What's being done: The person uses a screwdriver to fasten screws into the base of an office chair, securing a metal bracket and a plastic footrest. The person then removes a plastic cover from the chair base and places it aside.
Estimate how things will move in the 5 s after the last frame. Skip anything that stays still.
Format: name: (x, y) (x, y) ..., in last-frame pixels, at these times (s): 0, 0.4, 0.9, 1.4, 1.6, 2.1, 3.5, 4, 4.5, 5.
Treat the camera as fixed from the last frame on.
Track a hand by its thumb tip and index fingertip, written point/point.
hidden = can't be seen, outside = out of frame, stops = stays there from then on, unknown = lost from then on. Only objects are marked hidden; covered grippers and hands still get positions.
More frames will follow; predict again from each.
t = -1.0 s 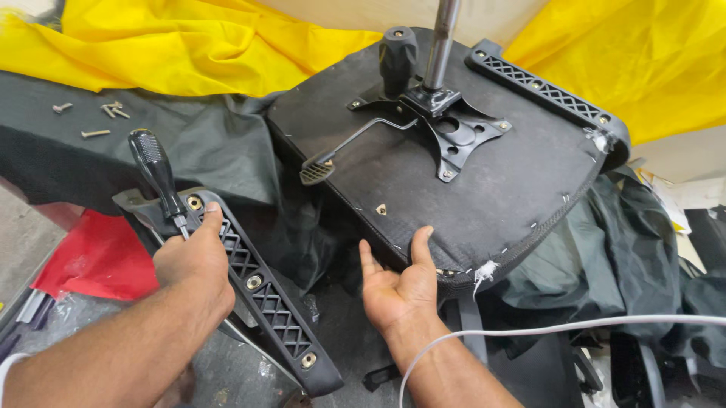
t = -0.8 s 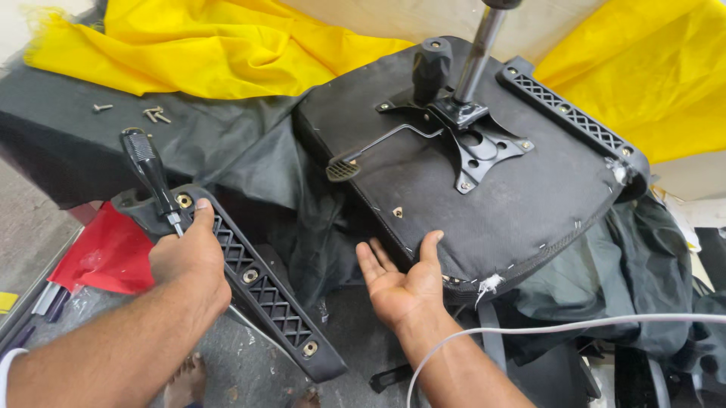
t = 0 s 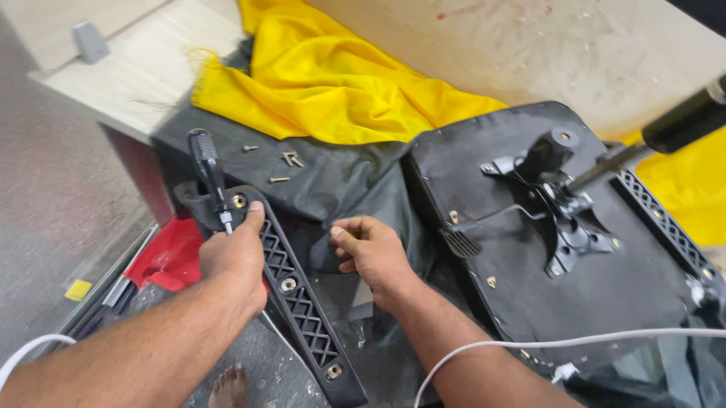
black plastic lattice armrest: (290, 290) (270, 267) (256, 263) (258, 264) (258, 265) (257, 264) (256, 266) (261, 257) (261, 239) (244, 246)
black-handled screwdriver: (214, 185) (183, 169) (171, 171) (168, 179) (170, 180) (167, 182) (161, 190) (165, 180) (156, 162) (133, 172)
short metal screw: (250, 147) (250, 147) (250, 147) (250, 147) (250, 147) (250, 147) (275, 160) hidden hidden hidden
short metal screw: hidden hidden hidden hidden hidden hidden (294, 133) (299, 131) (267, 122) (231, 104)
bunch of long metal screws: (292, 159) (292, 159) (299, 148) (287, 147) (280, 144) (254, 133) stops
left hand: (256, 204)/(255, 228) (231, 186)/(234, 207) (218, 190)/(225, 208) (217, 192)/(223, 205) (217, 192)/(225, 207) (214, 194)/(224, 210) (211, 199)/(217, 213) (214, 188)/(218, 204) (210, 169)/(217, 185) (190, 177)/(204, 191)
right hand: (334, 231)/(334, 229) (288, 193)/(285, 174) (303, 158)/(302, 145) (302, 158)/(292, 149) (303, 154)/(293, 147) (286, 134)/(286, 127) (285, 172)/(278, 161) (300, 141)/(308, 132) (276, 128)/(276, 124) (212, 102)/(215, 96)

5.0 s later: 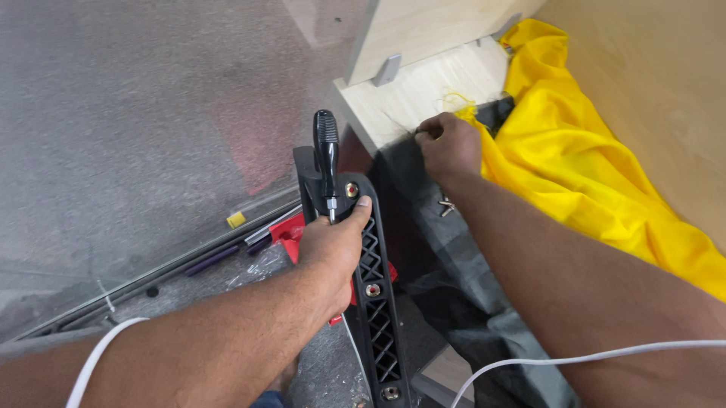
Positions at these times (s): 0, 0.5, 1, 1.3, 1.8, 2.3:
black plastic lattice armrest: (371, 288) (354, 278) (367, 283) (357, 290) stops
black-handled screwdriver: (329, 172) (304, 169) (318, 172) (312, 180) (309, 183) (304, 188)
short metal screw: (442, 154) (419, 121) stops
bunch of long metal screws: (447, 206) (447, 206) (448, 187) (449, 188) (445, 189) (447, 179)
left hand: (367, 201)/(369, 215) (344, 195)/(341, 211) (358, 197)/(357, 210) (350, 206)/(350, 223) (348, 208)/(348, 221) (343, 211)/(344, 226)
right hand: (420, 134)/(425, 129) (478, 156)/(488, 151) (440, 199)/(446, 177) (445, 197)/(443, 174) (444, 197)/(443, 183) (451, 185)/(447, 172)

